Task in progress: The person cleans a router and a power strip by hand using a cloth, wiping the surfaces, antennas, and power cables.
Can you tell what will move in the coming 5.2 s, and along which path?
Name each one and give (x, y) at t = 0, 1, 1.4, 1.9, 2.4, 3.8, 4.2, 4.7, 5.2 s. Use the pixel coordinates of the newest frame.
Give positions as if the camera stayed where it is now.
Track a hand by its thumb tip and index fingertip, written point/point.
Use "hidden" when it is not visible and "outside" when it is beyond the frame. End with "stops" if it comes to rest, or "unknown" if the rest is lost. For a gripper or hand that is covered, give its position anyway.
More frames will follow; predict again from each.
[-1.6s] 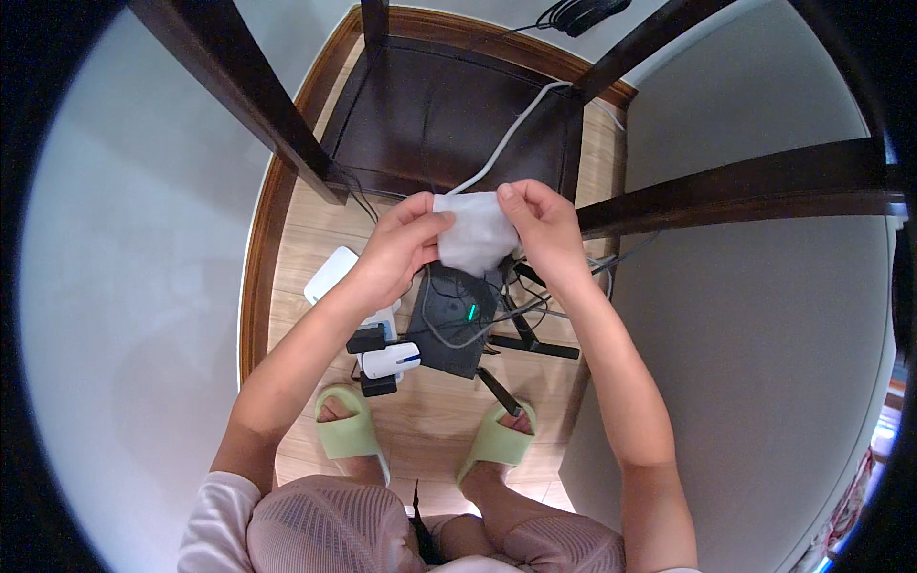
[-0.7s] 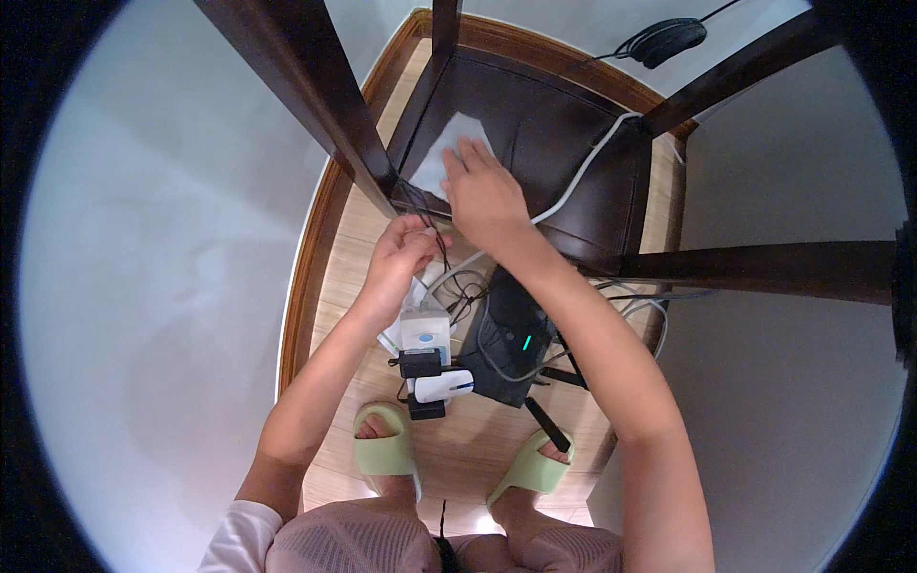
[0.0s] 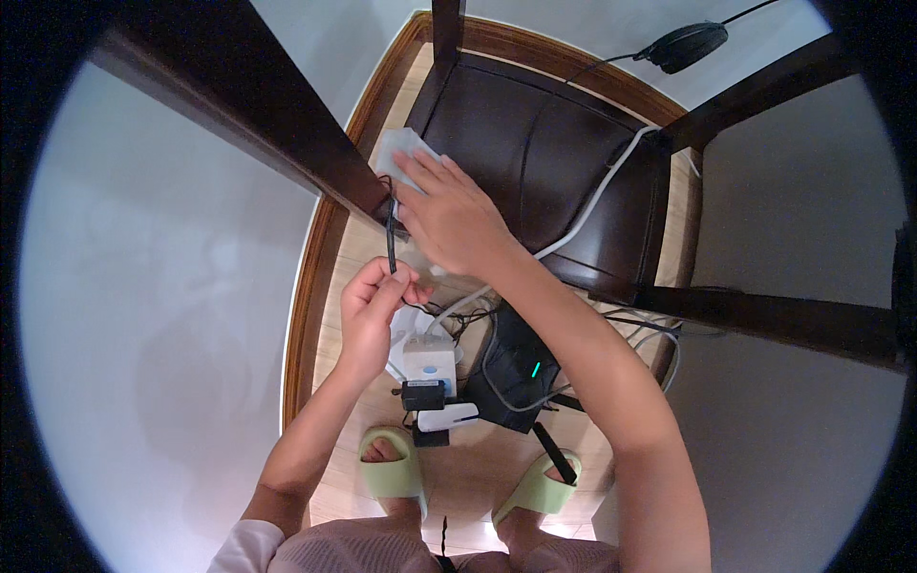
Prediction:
white cleaning cloth: (404, 158) (502, 66) (491, 71) (582, 111) (448, 82) (543, 251) (403, 193) (411, 117) (421, 105)
thin black adapter cable: (391, 244) (400, 230) (401, 235) (400, 247) (394, 250) (380, 270) (382, 264) (394, 239) (393, 223)
left hand: (401, 270)/(412, 279) (410, 273)/(419, 278) (413, 272)/(425, 277) (416, 271)/(426, 276) (410, 279)/(423, 284) (386, 280)/(398, 272) (390, 284)/(399, 272) (396, 262)/(406, 250) (397, 247)/(407, 247)
right hand: (406, 209)/(395, 174) (496, 94)/(521, 64) (477, 84)/(513, 54) (534, 116)/(590, 105) (428, 104)/(463, 69) (495, 297)/(524, 239) (415, 225)/(404, 189) (397, 153)/(387, 124) (432, 119)/(411, 86)

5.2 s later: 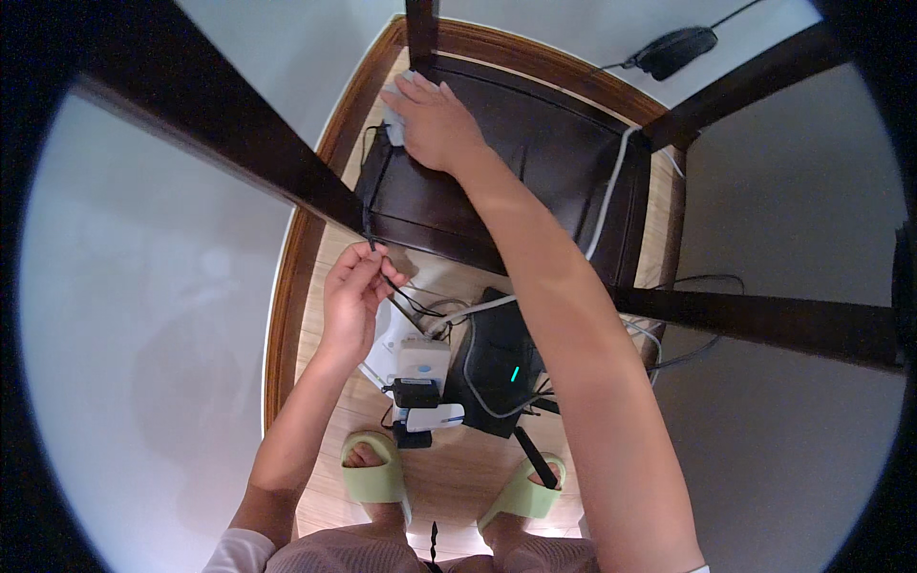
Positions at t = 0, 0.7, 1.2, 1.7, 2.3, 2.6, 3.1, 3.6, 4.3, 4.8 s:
white cleaning cloth: (397, 112) (571, 152) (397, 225) (524, 257) (533, 291) (533, 291) (533, 291) (615, 269) (519, 160) (524, 96)
thin black adapter cable: (368, 229) (361, 249) (345, 300) (320, 323) (339, 298) stops
thick grey power cord: (593, 244) (593, 244) (593, 244) (593, 244) (593, 244) (560, 277) (534, 212) (517, 198) (527, 187) (539, 194)
left hand: (373, 252)/(383, 252) (364, 262)/(389, 256) (348, 319)/(363, 304) (337, 332)/(342, 318) (462, 322)/(467, 298) (515, 312)/(512, 286) (511, 298)/(508, 297) (458, 264)/(466, 270) (457, 255)/(478, 249) (467, 269)/(485, 262)
right hand: (408, 125)/(388, 93) (553, 172)/(567, 165) (411, 240)/(403, 194) (512, 262)/(553, 227) (509, 301)/(503, 266) (596, 268)/(627, 234) (557, 236)/(558, 195) (541, 269)/(594, 251) (466, 200)/(483, 142) (467, 136)/(478, 94)

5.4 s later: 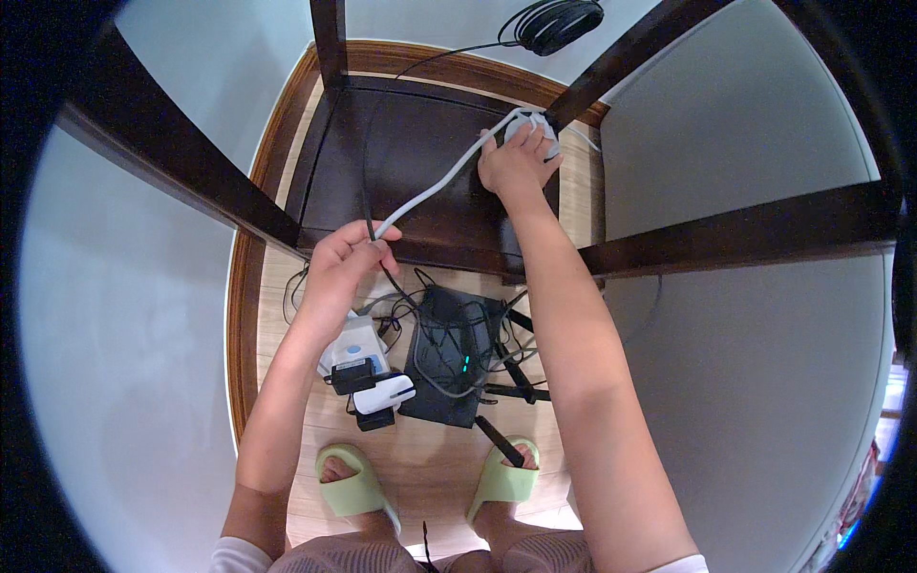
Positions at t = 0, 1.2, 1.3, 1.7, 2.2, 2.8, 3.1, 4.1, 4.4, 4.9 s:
white cleaning cloth: (532, 132) (377, 229) (404, 241) (532, 251) (477, 154) (468, 153) (508, 77) (432, 136) (393, 172) (323, 322)
thick grey power cord: (443, 182) (436, 185) (440, 197) (441, 212) (439, 216) (457, 228) (460, 221) (450, 227) (435, 243) (409, 243)
left hand: (381, 245)/(398, 238) (360, 239)/(378, 229) (365, 243)/(382, 234) (367, 251)/(378, 239) (381, 264)/(392, 250) (396, 261)/(401, 261) (395, 261)/(400, 259) (375, 286)/(377, 275) (349, 311)/(351, 288) (356, 324)/(364, 316)
right hand: (488, 135)/(533, 123) (378, 271)/(378, 254) (404, 282)/(406, 268) (512, 278)/(522, 271) (495, 181)/(492, 167) (487, 164)/(491, 160) (516, 100)/(523, 93) (482, 113)/(484, 108) (445, 149)/(455, 134) (367, 313)/(369, 313)

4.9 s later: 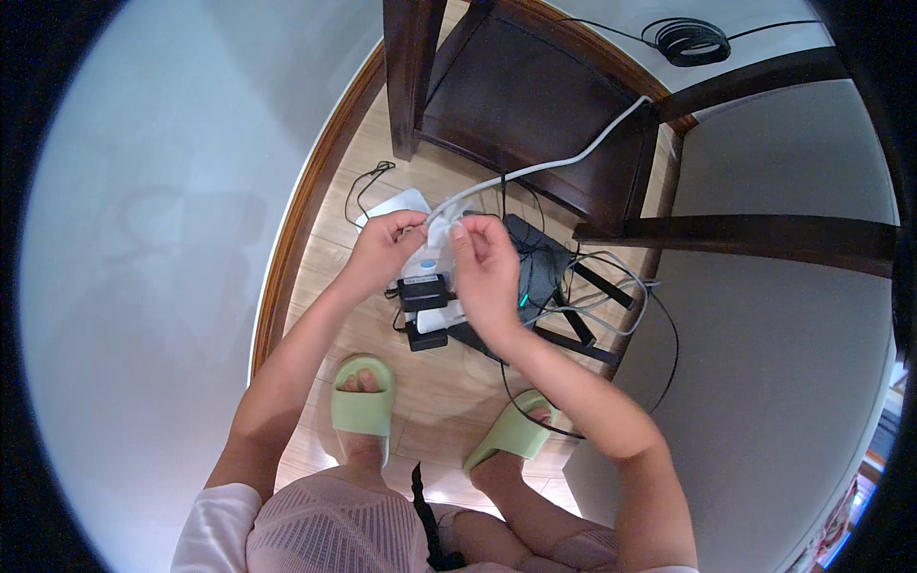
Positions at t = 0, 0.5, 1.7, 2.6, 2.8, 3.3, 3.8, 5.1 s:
white cleaning cloth: (446, 226) (503, 182) (542, 177) (503, 200) (548, 177) (554, 163) (554, 152) (601, 137)
white power strip with plugged-in adapters: (427, 291) (461, 290) (478, 307) (464, 302) (472, 323) (466, 315) (451, 311) (480, 298)
thick grey power cord: (530, 170) (539, 158) (531, 220) (550, 181) (542, 200) (537, 198) (535, 184) (563, 173)
left hand: (423, 236)/(431, 229) (464, 276)/(468, 269) (471, 278)/(470, 284) (455, 244)/(438, 279) (466, 263)/(447, 300) (458, 252)/(435, 283) (445, 242)/(422, 274) (495, 209)/(498, 230)
right hand: (457, 228)/(457, 228) (537, 160)/(531, 169) (569, 169)/(566, 161) (525, 198)/(522, 183) (566, 179)/(563, 166) (581, 155)/(576, 149) (580, 149)/(578, 138) (628, 144)/(614, 136)

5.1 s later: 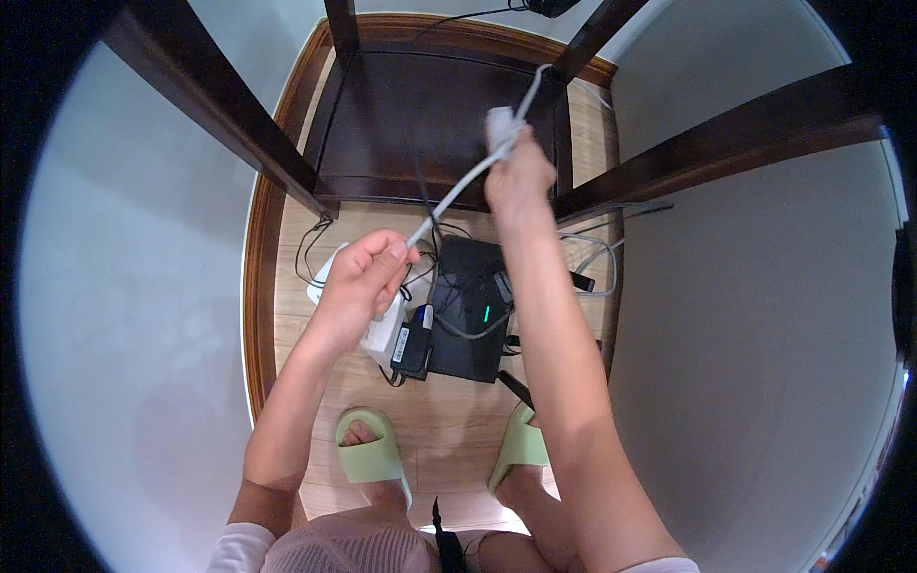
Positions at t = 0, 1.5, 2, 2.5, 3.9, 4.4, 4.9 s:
white cleaning cloth: (503, 130) (511, 72) (466, 98) (437, 128) (541, 67) (544, 70) (520, 81)
white power strip with plugged-in adapters: (390, 332) (389, 335) (383, 328) (381, 324) (381, 319) stops
thick grey power cord: (466, 182) (462, 155) (448, 155) (477, 105) (463, 123) (469, 125) (458, 129)
left hand: (400, 244)/(412, 261) (383, 232)/(392, 259) (406, 183)/(408, 215) (402, 167)/(407, 189) (399, 147)/(400, 174) stops
right hand: (530, 126)/(516, 124) (526, 65)/(520, 64) (488, 92)/(470, 90) (453, 123)/(439, 115) (554, 66)/(553, 71) (562, 71)/(557, 81) (533, 80)/(531, 86)

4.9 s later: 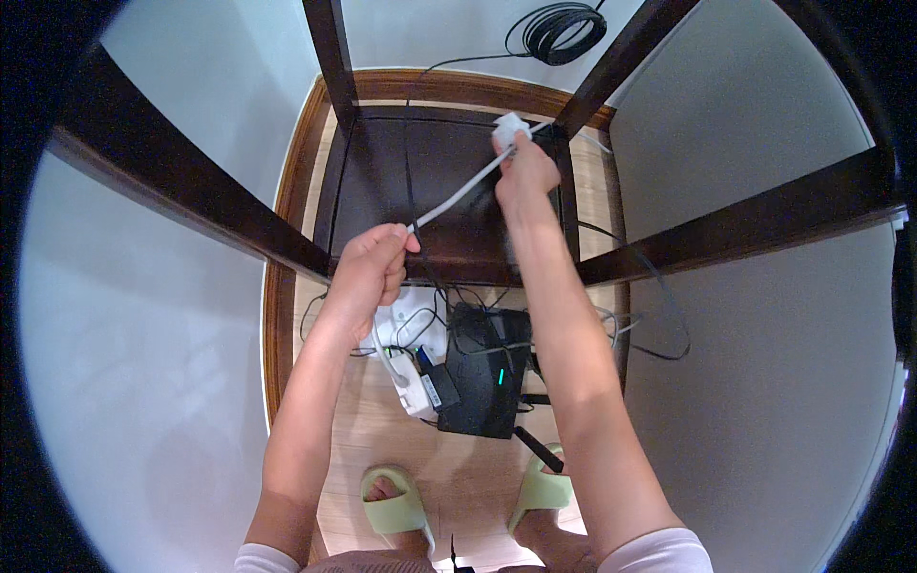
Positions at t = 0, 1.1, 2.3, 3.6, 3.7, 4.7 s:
white cleaning cloth: (509, 133) (361, 260) (427, 362) (398, 375) (398, 372) (410, 362)
white power strip with plugged-in adapters: (413, 382) (414, 403) (389, 425) (378, 445) (377, 443) (358, 423)
thick grey power cord: (458, 196) (433, 207) (442, 232) (453, 252) (452, 250) (447, 242)
left hand: (402, 227)/(410, 249) (362, 327)/(379, 310) (386, 423)/(387, 389) (334, 431)/(377, 402) (332, 426)/(377, 403) (302, 385)/(379, 373)
right hand: (521, 130)/(521, 136) (367, 256)/(383, 267) (440, 391)/(452, 380) (413, 384)/(402, 372) (415, 381)/(404, 369) (441, 394)/(414, 381)

